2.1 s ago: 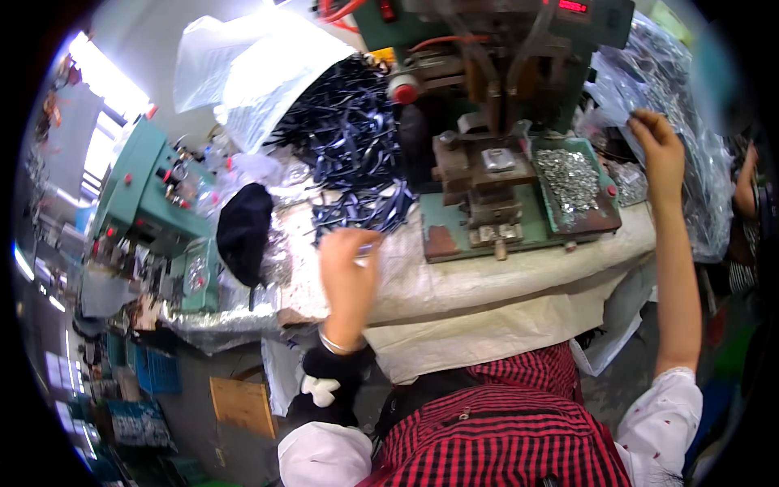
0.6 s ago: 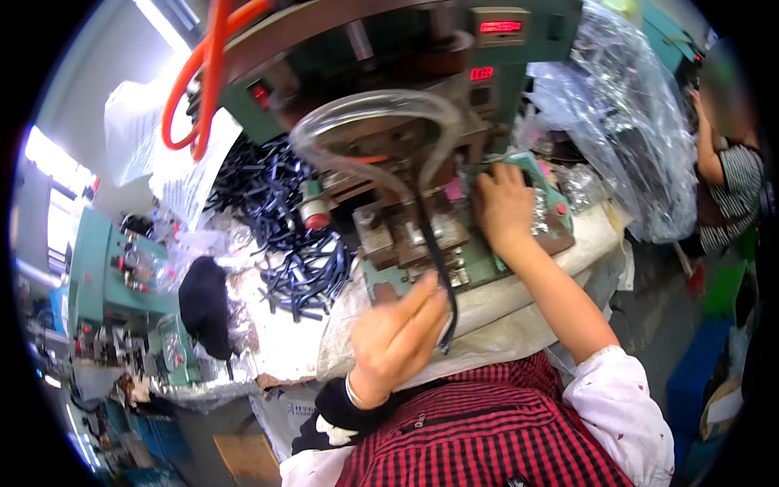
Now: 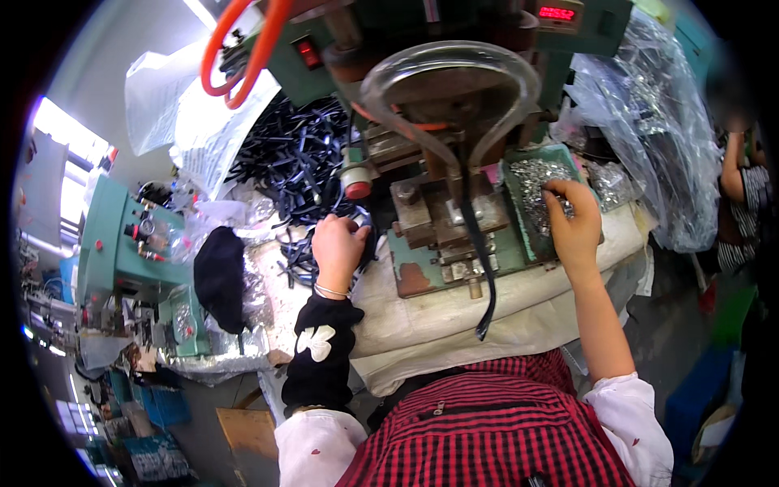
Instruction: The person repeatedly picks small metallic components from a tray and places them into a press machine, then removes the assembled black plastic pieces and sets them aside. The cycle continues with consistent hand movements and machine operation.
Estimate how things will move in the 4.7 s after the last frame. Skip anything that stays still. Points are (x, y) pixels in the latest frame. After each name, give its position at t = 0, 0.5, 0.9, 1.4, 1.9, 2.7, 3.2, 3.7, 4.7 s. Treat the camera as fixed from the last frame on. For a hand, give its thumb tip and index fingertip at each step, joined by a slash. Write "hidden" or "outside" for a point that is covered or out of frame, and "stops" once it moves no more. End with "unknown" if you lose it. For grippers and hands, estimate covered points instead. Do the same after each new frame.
black plastic eyeglass temple: hidden hidden (328, 267) (488, 272) (489, 268) (489, 268) hidden hidden hidden
black plastic eyeglass temple: hidden hidden hidden hidden hidden hidden (312, 216) (484, 269) (481, 265)
left hand: (362, 231)/(353, 230) (344, 245)/(338, 239) (297, 253)/(300, 232) (480, 252)/(491, 246) (377, 322)/(379, 310) (317, 247)/(312, 243) (320, 199)/(328, 191) (493, 269)/(495, 264) (341, 231)/(334, 230)
right hand: (553, 196)/(554, 189) (475, 198)/(484, 168) (477, 225)/(478, 183) (557, 191)/(562, 188) (568, 191)/(568, 184) (537, 221)/(534, 212) (462, 200)/(474, 155) (556, 195)/(560, 189) (559, 196)/(559, 188)

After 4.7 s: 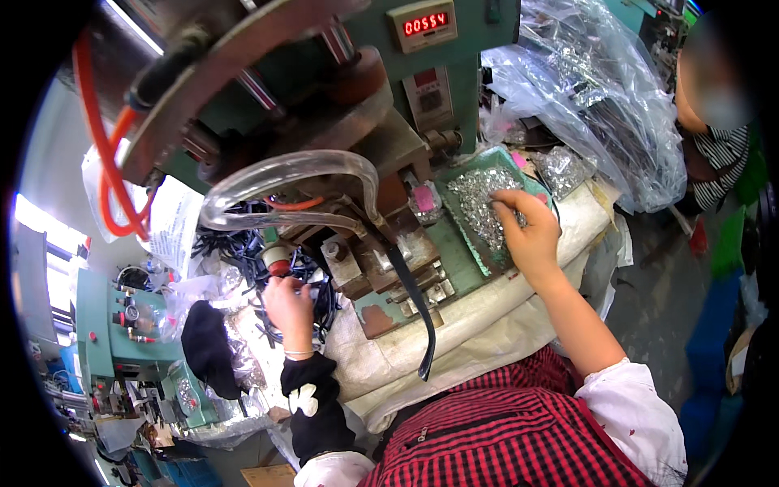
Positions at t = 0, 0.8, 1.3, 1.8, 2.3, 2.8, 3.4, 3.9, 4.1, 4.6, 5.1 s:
black plastic eyeglass temple: hidden (274, 306) (426, 305) (428, 308) (426, 306) (426, 306) hidden hidden hidden hidden hidden
black plastic eyeglass temple: hidden hidden hidden hidden hidden hidden (261, 325) (423, 306) (427, 308) (431, 304) (431, 304)
left hand: (305, 286)/(298, 287) (290, 308)/(283, 305) (435, 305)/(432, 303) (431, 325)/(431, 312) (315, 300)/(310, 299) (319, 305)/(313, 301) (274, 312)/(275, 307) (429, 293)/(431, 286) (430, 296)/(431, 289) (297, 312)/(297, 312) (281, 303)/(279, 300)
right hand: (500, 206)/(497, 197) (402, 240)/(405, 202) (476, 215)/(477, 194) (471, 212)/(470, 204) (483, 199)/(477, 190) (412, 235)/(408, 221) (460, 249)/(460, 196) (495, 204)/(503, 199) (475, 221)/(478, 215) (486, 184)/(484, 180) (509, 218)/(505, 211)

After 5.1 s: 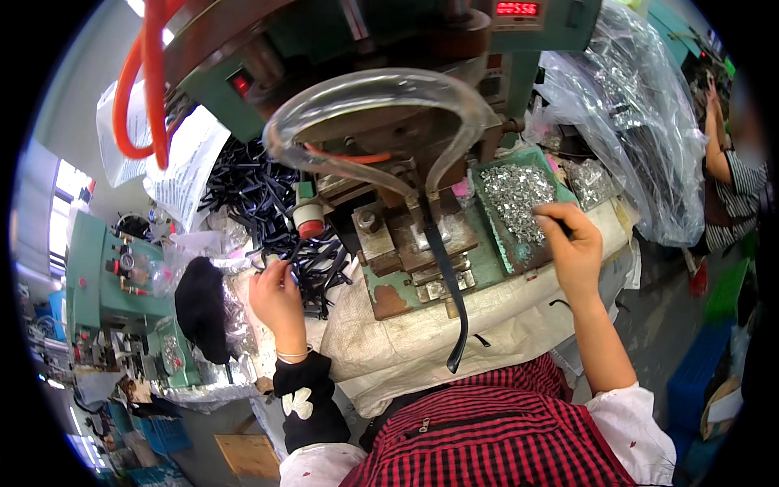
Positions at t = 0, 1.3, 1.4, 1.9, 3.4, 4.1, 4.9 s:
black plastic eyeglass temple: (290, 262) (436, 292) (440, 288) (462, 289) hidden hidden hidden
left hand: (287, 269)/(284, 266) (451, 294)/(462, 284) (450, 297)/(461, 285) (303, 268)/(297, 261) (464, 291)/(462, 289) (287, 278)/(278, 270) (302, 257)/(298, 254)
right hand: (542, 219)/(538, 211) (532, 195)/(536, 190) (532, 195)/(536, 190) (521, 199)/(523, 191) (518, 212)/(523, 194) (520, 201)/(525, 197) (448, 215)/(452, 186)

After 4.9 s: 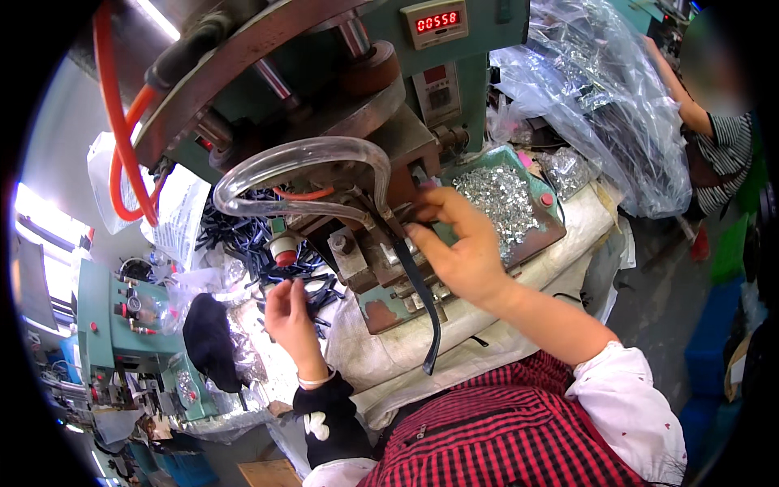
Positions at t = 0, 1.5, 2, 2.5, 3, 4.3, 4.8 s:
black plastic eyeglass temple: hidden (432, 295) (448, 288) (464, 282) (464, 282) hidden hidden
left hand: (294, 282)/(291, 280) (433, 302)/(432, 299) (435, 307)/(435, 295) (387, 443)/(392, 439) (386, 434)/(390, 428) stops
right hand: (416, 227)/(417, 199) (494, 215)/(497, 195) (493, 208)/(502, 200) (496, 191)/(494, 184) (513, 186)/(512, 180) (515, 201)/(514, 191) (518, 204)/(517, 194)

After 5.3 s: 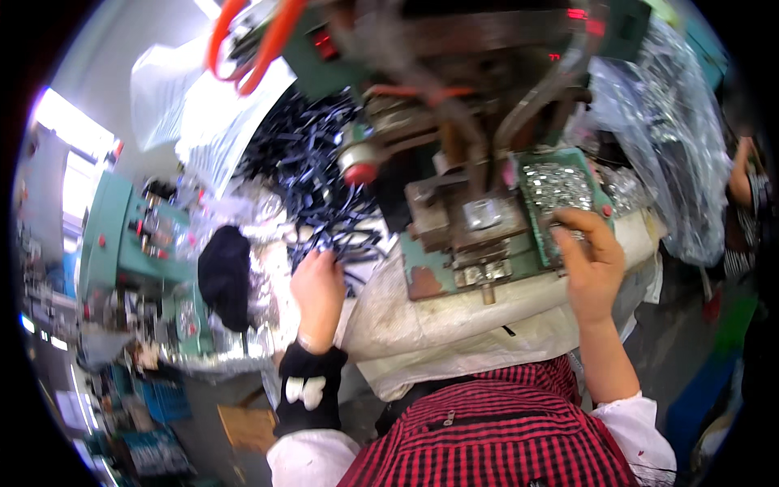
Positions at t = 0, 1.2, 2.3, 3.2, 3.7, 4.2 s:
black plastic eyeglass temple: hidden (375, 244) (509, 282) (509, 282) (509, 282) hidden
left hand: (337, 260)/(332, 261) (398, 233)/(421, 225) (381, 387)/(369, 396) (389, 411)/(393, 406) (344, 268)/(345, 263) (343, 228)/(338, 223)
right hand: (554, 228)/(554, 208) (523, 213)/(500, 171) (600, 179)/(599, 174) (497, 197)/(506, 164) (497, 219)/(500, 173) (579, 239)/(586, 227)

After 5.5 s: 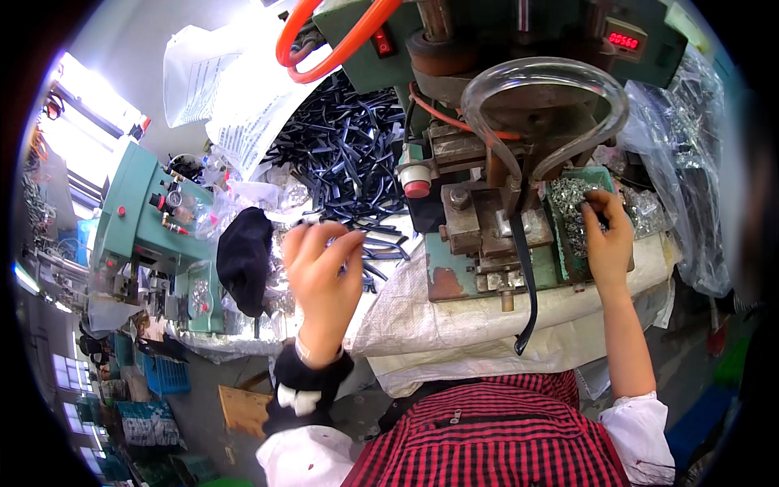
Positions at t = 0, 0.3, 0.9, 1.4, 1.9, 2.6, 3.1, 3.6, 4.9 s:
black plastic eyeglass temple: hidden hidden (339, 253) (525, 289) stops
black plastic eyeglass temple: hidden hidden hidden hidden hidden hidden hidden (319, 194) (527, 282)
left hand: (355, 251)/(359, 247) (381, 244)/(376, 244) (352, 238)/(362, 236) (527, 280)/(530, 275) (526, 274)/(535, 270) (348, 246)/(354, 239) (338, 214)/(336, 202) (370, 186)/(381, 179) (313, 260)/(313, 254)
right hand: (588, 208)/(589, 199) (612, 235)/(613, 228) (522, 211)/(535, 181) (583, 232)/(591, 216) (561, 206)/(566, 199) (589, 200)/(590, 196) (543, 214)/(545, 196) (516, 222)/(527, 177) (586, 201)/(586, 191)

